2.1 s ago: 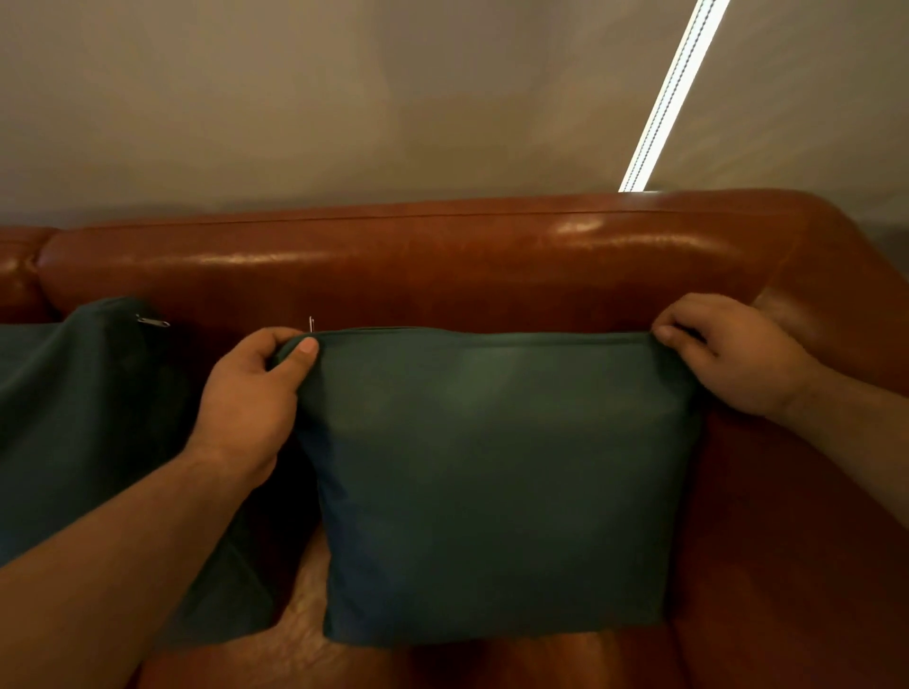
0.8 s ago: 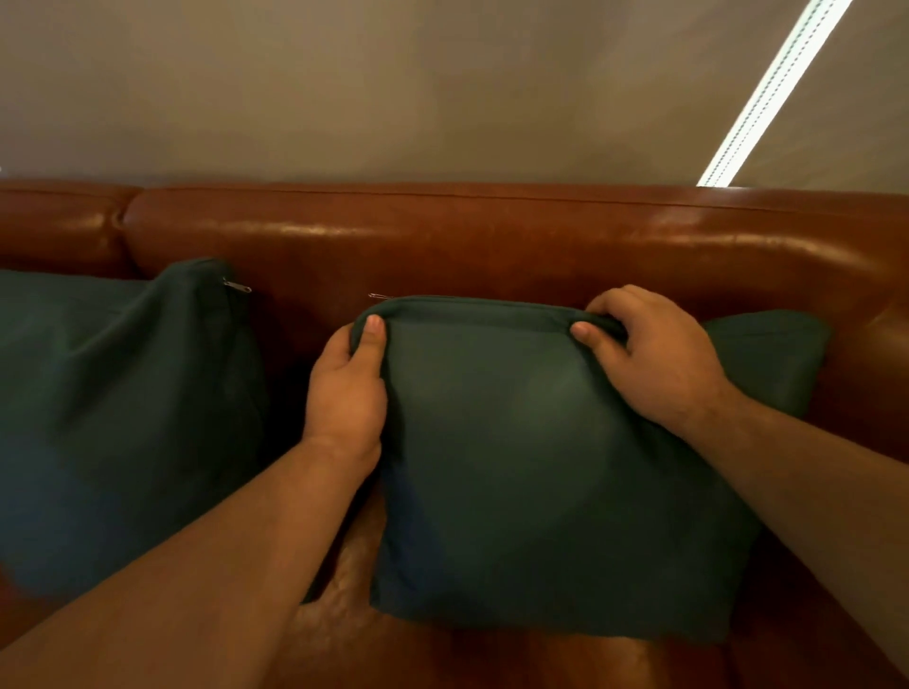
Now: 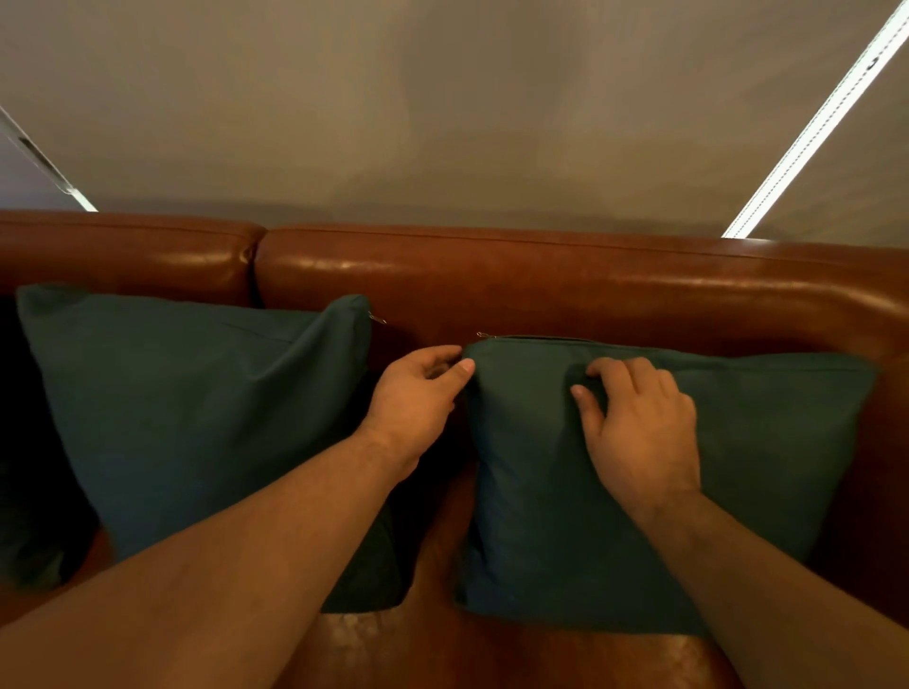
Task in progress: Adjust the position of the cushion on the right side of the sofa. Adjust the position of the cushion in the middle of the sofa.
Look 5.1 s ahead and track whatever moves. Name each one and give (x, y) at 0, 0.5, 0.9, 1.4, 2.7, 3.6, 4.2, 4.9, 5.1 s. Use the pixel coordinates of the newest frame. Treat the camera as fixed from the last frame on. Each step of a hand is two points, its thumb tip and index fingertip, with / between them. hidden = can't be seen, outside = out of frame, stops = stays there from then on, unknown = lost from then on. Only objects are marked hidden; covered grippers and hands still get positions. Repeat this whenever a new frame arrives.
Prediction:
dark teal zippered cushion: (213, 433) (213, 433) (257, 450) (253, 451) (264, 472) (270, 465) (259, 462) (269, 456) (285, 456)
left hand: (464, 360)/(456, 345) (309, 381)/(310, 359) (172, 417)/(155, 330) (158, 415)/(165, 321) (93, 460)/(118, 466) (51, 325)/(73, 329) (37, 329)/(68, 337) (65, 411)/(79, 379) (94, 405)/(96, 380)
right hand: (584, 388)/(601, 374) (428, 390)/(441, 363) (319, 416)/(368, 384) (314, 435)/(372, 416) (114, 386)/(222, 339) (206, 330)/(243, 338) (259, 315)/(315, 327) (213, 332)/(267, 309) (155, 409)/(230, 330)

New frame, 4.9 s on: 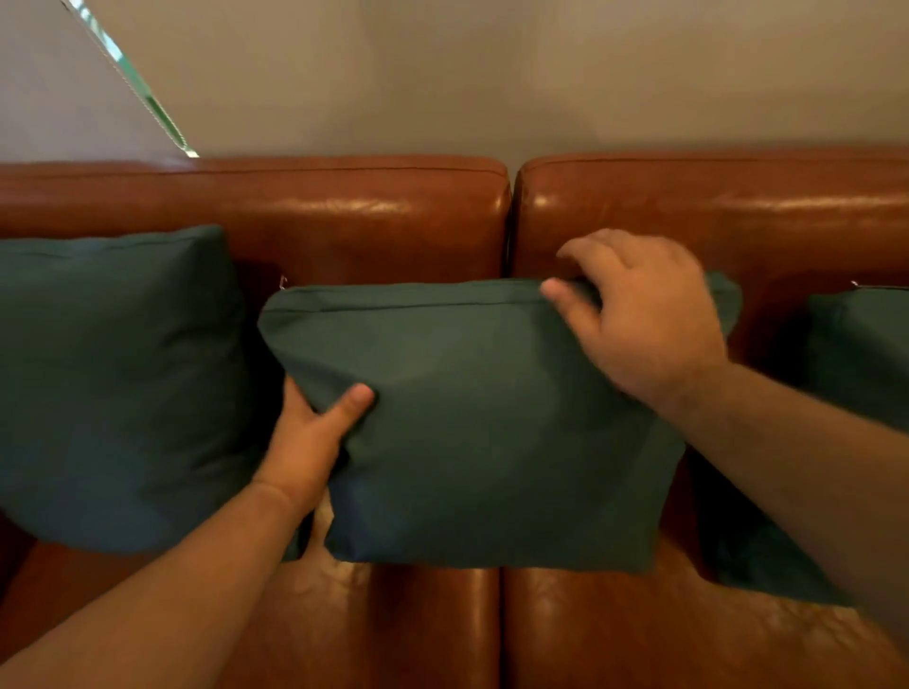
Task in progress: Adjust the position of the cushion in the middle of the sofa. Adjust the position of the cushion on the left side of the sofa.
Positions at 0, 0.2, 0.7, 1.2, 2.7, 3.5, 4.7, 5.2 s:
dark teal zippered cushion: (497, 423) (509, 423) (497, 425) (425, 414) stops
dark teal zippered cushion: (121, 391) (121, 391) (121, 391) (121, 391) outside outside outside outside
left hand: (360, 384)/(326, 348) (389, 377)/(344, 348) (357, 358)/(323, 303) (220, 349)/(191, 289) outside outside outside outside
right hand: (540, 286)/(565, 257) (474, 380)/(514, 284) (467, 369)/(520, 285) (495, 389)/(511, 315) outside outside (27, 504)/(145, 512) (152, 385)/(194, 354)

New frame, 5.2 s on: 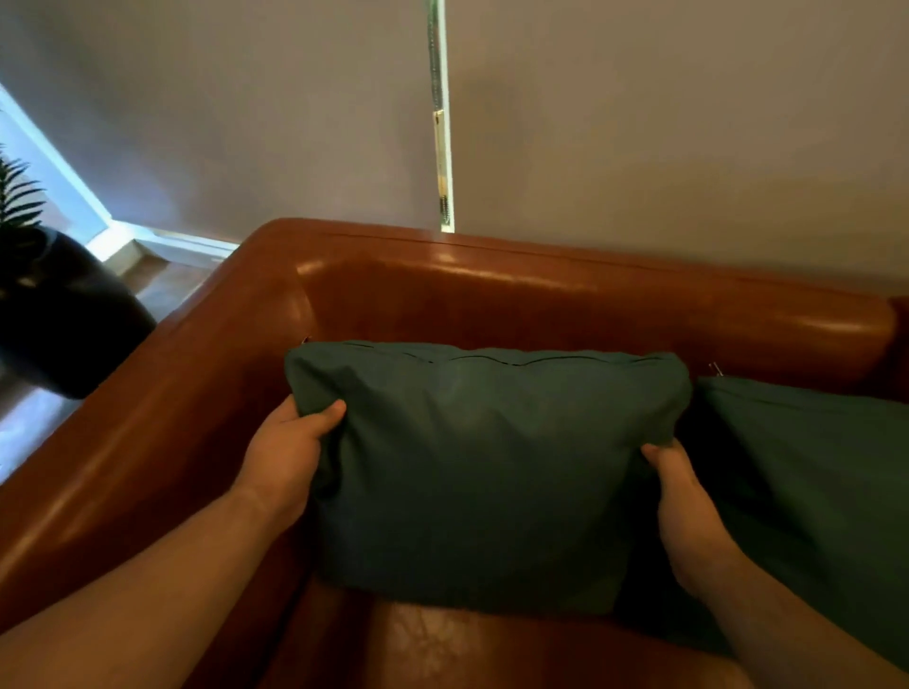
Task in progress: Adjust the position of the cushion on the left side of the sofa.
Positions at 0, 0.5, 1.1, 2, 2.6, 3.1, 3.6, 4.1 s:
dark teal zippered cushion: (483, 476) (490, 462) (488, 471) (490, 463) (485, 451) (486, 451) (491, 445) (469, 455)
left hand: (341, 406)/(344, 379) (356, 318)/(355, 309) (412, 325)/(409, 326) (397, 314)/(377, 317) (357, 342)/(366, 353) (345, 366)/(354, 392) (451, 454)/(445, 386) (450, 471)/(439, 396)
right hand: (646, 438)/(638, 414) (652, 374)/(646, 372) (500, 342)/(511, 335) (575, 336)/(611, 355) (586, 306)/(622, 348) (478, 416)/(514, 350) (472, 437)/(496, 374) (483, 504)/(496, 420)

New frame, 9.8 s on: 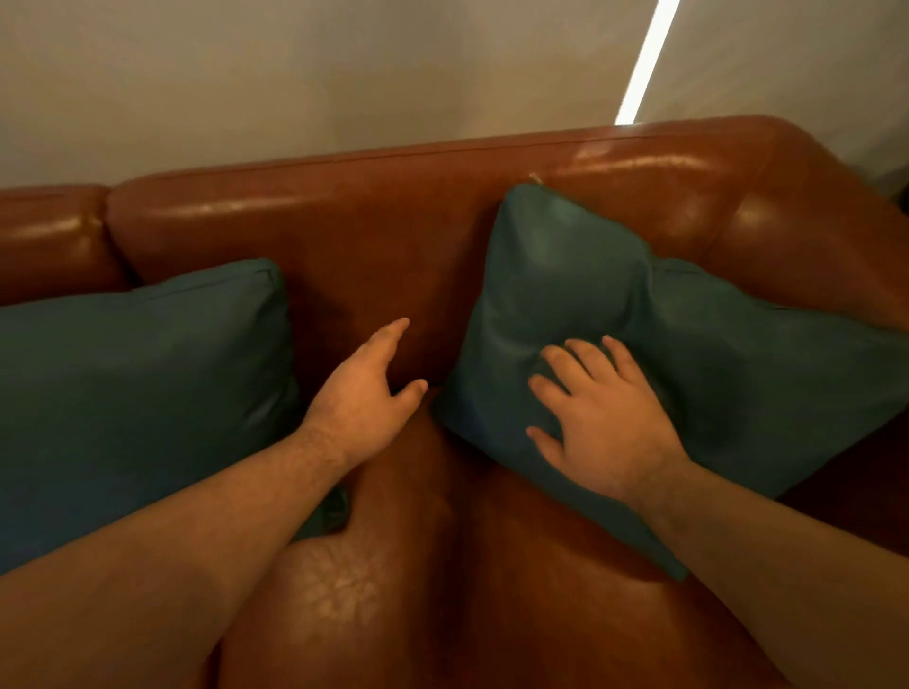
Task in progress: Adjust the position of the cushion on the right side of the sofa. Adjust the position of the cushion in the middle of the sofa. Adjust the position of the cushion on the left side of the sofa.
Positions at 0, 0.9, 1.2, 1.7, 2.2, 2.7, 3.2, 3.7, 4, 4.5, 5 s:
dark teal zippered cushion: (142, 412) (237, 430) (254, 428) (280, 397) (291, 393) (337, 385) (370, 365) stops
left hand: (422, 380)/(399, 310) outside outside outside outside outside outside outside outside outside outside
right hand: (536, 435)/(545, 382) (101, 413)/(244, 323) (122, 411)/(244, 342) (143, 397)/(279, 326) (81, 504)/(0, 435) (163, 517)/(64, 448) outside/(0, 444) outside outside outside outside

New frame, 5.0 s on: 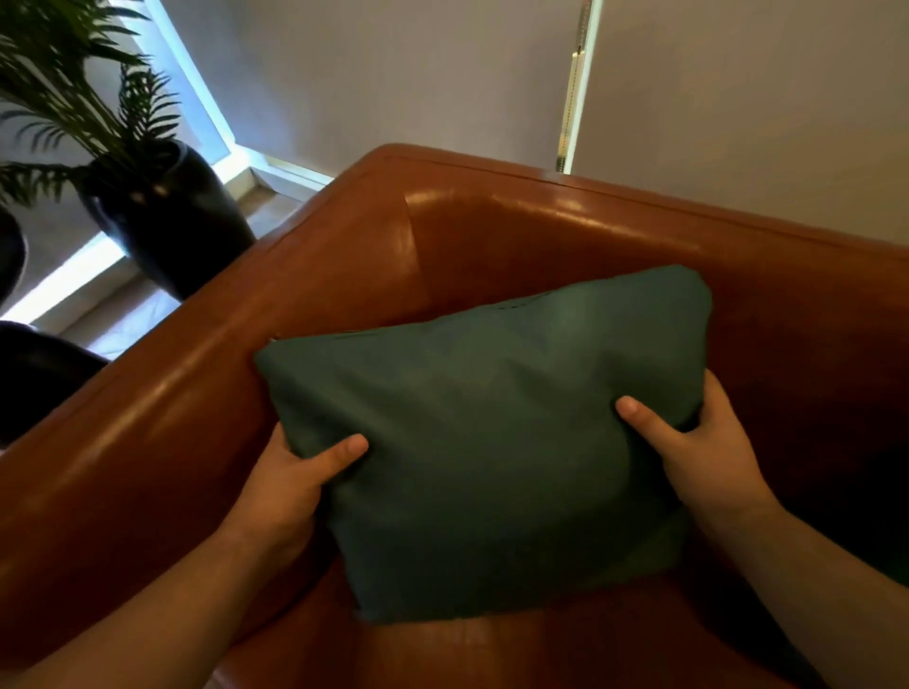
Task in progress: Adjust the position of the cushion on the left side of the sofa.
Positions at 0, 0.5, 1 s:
dark teal zippered cushion: (497, 448) (452, 422) (443, 394)
left hand: (373, 441)/(348, 394) (271, 416)/(247, 406) (529, 534)/(551, 463)
right hand: (630, 399)/(669, 350) (544, 341)/(585, 292) (563, 345)/(594, 315)

